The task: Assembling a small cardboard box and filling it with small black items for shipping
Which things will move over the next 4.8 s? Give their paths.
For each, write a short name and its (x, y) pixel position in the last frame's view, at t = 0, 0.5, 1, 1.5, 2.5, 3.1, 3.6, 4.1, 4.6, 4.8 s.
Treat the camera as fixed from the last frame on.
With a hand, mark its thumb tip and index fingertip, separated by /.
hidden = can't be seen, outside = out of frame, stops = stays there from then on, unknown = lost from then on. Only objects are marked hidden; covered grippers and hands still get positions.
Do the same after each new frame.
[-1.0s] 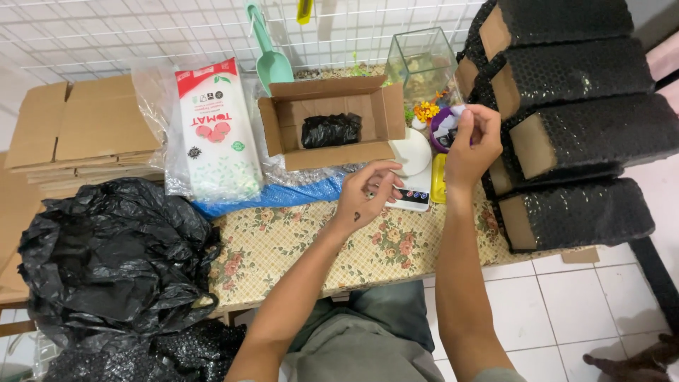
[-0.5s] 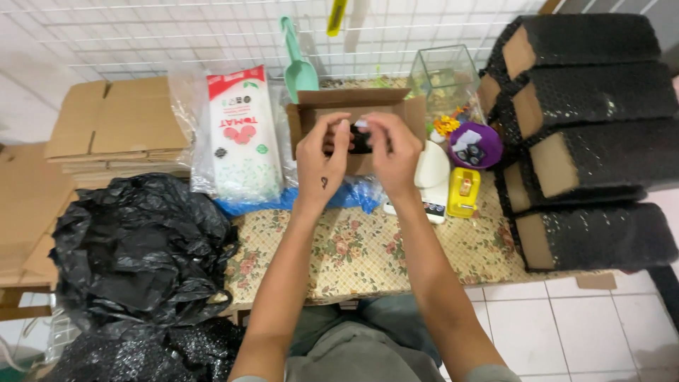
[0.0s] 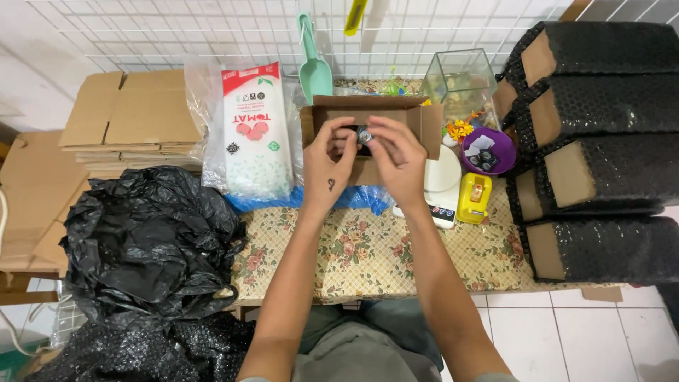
small cardboard box: (369, 133) (369, 133) (369, 133) (369, 133) (369, 133) (369, 133) (369, 133) (367, 135) (359, 130) (355, 116)
small round sticker: (365, 136) (369, 141) (366, 140) (372, 152) (361, 137) (361, 140) (361, 143) (361, 144) (361, 144) hidden
left hand: (353, 136)/(355, 120) (356, 135)/(361, 119) (369, 146)/(363, 125) (366, 148)/(366, 132) (349, 132)/(352, 132) (351, 145)/(355, 133) (352, 148)/(355, 134) (355, 145)/(360, 130) (302, 139)/(303, 120) (347, 152)/(329, 119)
right hand: (368, 138)/(366, 129) (381, 139)/(380, 126) (384, 135)/(388, 116) (378, 144)/(380, 124) (368, 139)/(365, 130) (366, 145)/(364, 138) (365, 146)/(364, 136) (375, 125)/(372, 116) (470, 119)/(437, 108) (446, 134)/(408, 113)

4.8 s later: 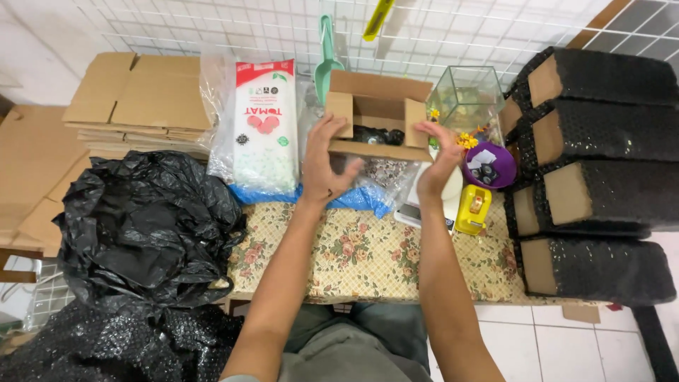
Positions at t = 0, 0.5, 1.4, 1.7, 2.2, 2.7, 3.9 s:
small cardboard box: (378, 120) (379, 119) (389, 120) (384, 126) (379, 125) (378, 124) (380, 135)
left hand: (360, 155)/(345, 121) (342, 136)/(345, 117) (373, 99)/(378, 67) (380, 129)/(377, 115) (375, 147)/(364, 118) (375, 146)/(363, 117) (447, 196)/(453, 187)
right hand: (458, 147)/(422, 123) (408, 132)/(417, 119) (399, 133)/(407, 125) (397, 135)/(410, 125) (393, 136)/(400, 120) (384, 137)/(395, 119) (476, 184)/(474, 180)

